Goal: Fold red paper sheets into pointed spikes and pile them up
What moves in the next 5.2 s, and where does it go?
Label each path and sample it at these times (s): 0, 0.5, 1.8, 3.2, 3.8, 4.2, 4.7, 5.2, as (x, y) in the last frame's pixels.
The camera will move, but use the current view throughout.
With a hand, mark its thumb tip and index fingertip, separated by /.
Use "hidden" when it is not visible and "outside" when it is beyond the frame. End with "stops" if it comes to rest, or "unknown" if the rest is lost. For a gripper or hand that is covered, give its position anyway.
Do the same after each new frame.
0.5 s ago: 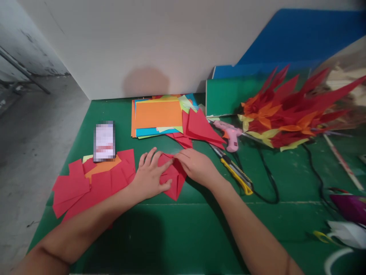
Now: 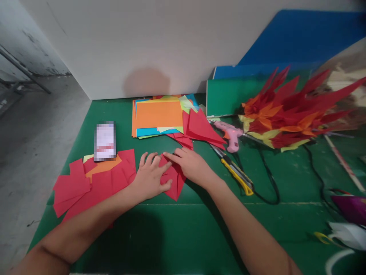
left hand: (171, 178)/(171, 162) (170, 179)/(171, 163) (170, 178)/(172, 160) (161, 165)/(167, 157) (154, 159)/(158, 156) (154, 158)/(160, 158) (159, 163)/(162, 165) (160, 162)/(162, 165)
right hand: (179, 159)/(165, 154) (179, 160)/(165, 154) (187, 156)/(180, 148) (175, 164)/(170, 159) (178, 165)/(172, 162) (178, 164)/(168, 156) stops

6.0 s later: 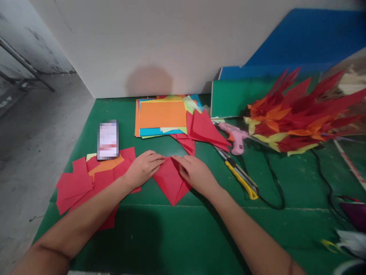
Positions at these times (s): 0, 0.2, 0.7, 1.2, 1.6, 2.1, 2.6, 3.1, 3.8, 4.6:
left hand: (162, 164)/(167, 163) (162, 164)/(167, 163) (163, 165)/(166, 164) (165, 166)/(167, 165) (165, 166)/(166, 165) (164, 165)/(167, 166) (161, 165)/(162, 166) (161, 163)/(156, 160) (171, 187)/(167, 174) (173, 189)/(170, 175)
right hand: (181, 165)/(172, 157) (181, 165)/(172, 157) (181, 165)/(172, 157) (181, 164)/(172, 157) (181, 165)/(170, 157) (181, 164)/(172, 156) (180, 165)/(169, 157) (181, 165)/(169, 156) (181, 163)/(173, 156) (180, 157)/(180, 157)

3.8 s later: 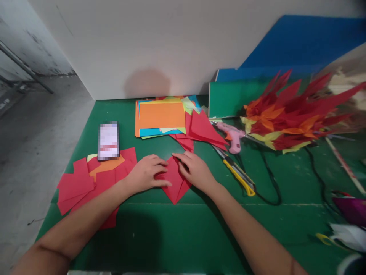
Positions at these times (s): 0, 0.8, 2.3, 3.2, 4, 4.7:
folded red paper sheet: (174, 179) (178, 179) (176, 172) (170, 157) (161, 172) (161, 175)
left hand: (172, 186)/(167, 173) (173, 188)/(170, 174) (171, 183)/(168, 170) (159, 159)/(160, 155) (145, 175)/(152, 177) (164, 190)/(163, 163)
right hand: (181, 162)/(172, 155) (180, 157)/(179, 156) (186, 153)/(177, 155) (183, 156)/(187, 165) (180, 171)/(169, 173) (167, 173)/(162, 161)

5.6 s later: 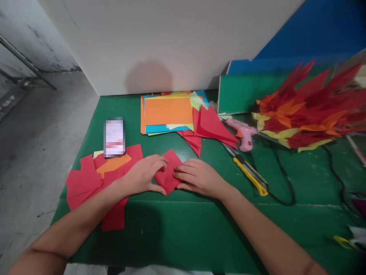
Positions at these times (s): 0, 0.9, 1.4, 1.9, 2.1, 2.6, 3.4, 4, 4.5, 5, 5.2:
folded red paper sheet: (168, 171) (169, 162) (169, 164) (170, 165) (171, 167) (171, 169) (173, 171) (176, 173) (187, 163) (189, 161) (189, 160)
left hand: (168, 197)/(166, 171) (159, 162)/(161, 163) (164, 166)/(163, 158) (165, 167)/(165, 159) (165, 168)/(168, 158) (172, 172)/(172, 158) (178, 170)/(173, 157) (177, 165)/(173, 163) (175, 161)/(169, 159) (171, 156)/(164, 158) (170, 152)/(163, 152)
right hand: (177, 187)/(173, 176) (181, 166)/(176, 161) (180, 165)/(172, 156) (180, 166)/(173, 157) (178, 164)/(174, 157) (178, 167)/(174, 154) (178, 163)/(176, 160) (177, 161)/(176, 161) (190, 149)/(192, 154) (195, 148)/(196, 153) (196, 147)/(197, 152)

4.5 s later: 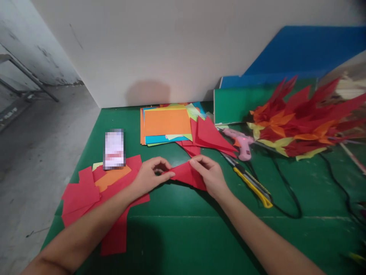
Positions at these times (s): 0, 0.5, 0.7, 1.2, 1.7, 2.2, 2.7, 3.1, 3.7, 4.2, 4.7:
folded red paper sheet: (188, 174) (189, 172) (190, 171) (186, 175) (178, 174) (177, 174) (177, 173) (176, 172) (172, 175) (176, 175) (176, 180)
left hand: (176, 173)/(169, 170) (171, 167)/(164, 169) (170, 163)/(163, 163) (172, 172)/(167, 166) (171, 174)/(176, 176) (170, 173)/(173, 174) (175, 177)/(174, 174) (177, 183)/(176, 169) (169, 168)/(170, 160) (173, 171)/(169, 167) (174, 174)/(171, 171)
right hand: (190, 160)/(192, 165) (195, 159)/(196, 163) (196, 158)/(197, 162) (189, 161)/(190, 166) (182, 166)/(178, 161) (189, 174)/(184, 176) (192, 176)/(191, 178) (191, 178)/(189, 174) (190, 176)/(190, 166) (195, 163)/(193, 161) (193, 164)/(193, 165)

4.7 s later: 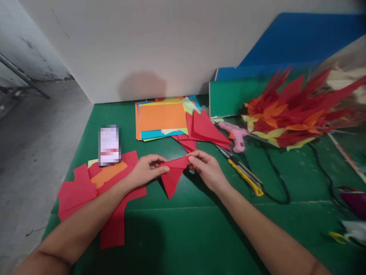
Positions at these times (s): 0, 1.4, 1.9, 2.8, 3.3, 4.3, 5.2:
left hand: (170, 168)/(167, 165) (169, 166)/(163, 171) (169, 166)/(163, 170) (168, 165)/(164, 170) (168, 165)/(167, 160) (175, 173)/(169, 170) (177, 172)/(171, 160)
right hand: (188, 157)/(188, 158) (186, 155)/(187, 160) (185, 155)/(185, 159) (186, 157)/(189, 164) (177, 169)/(176, 163) (179, 167)/(177, 172) (179, 167)/(174, 161)

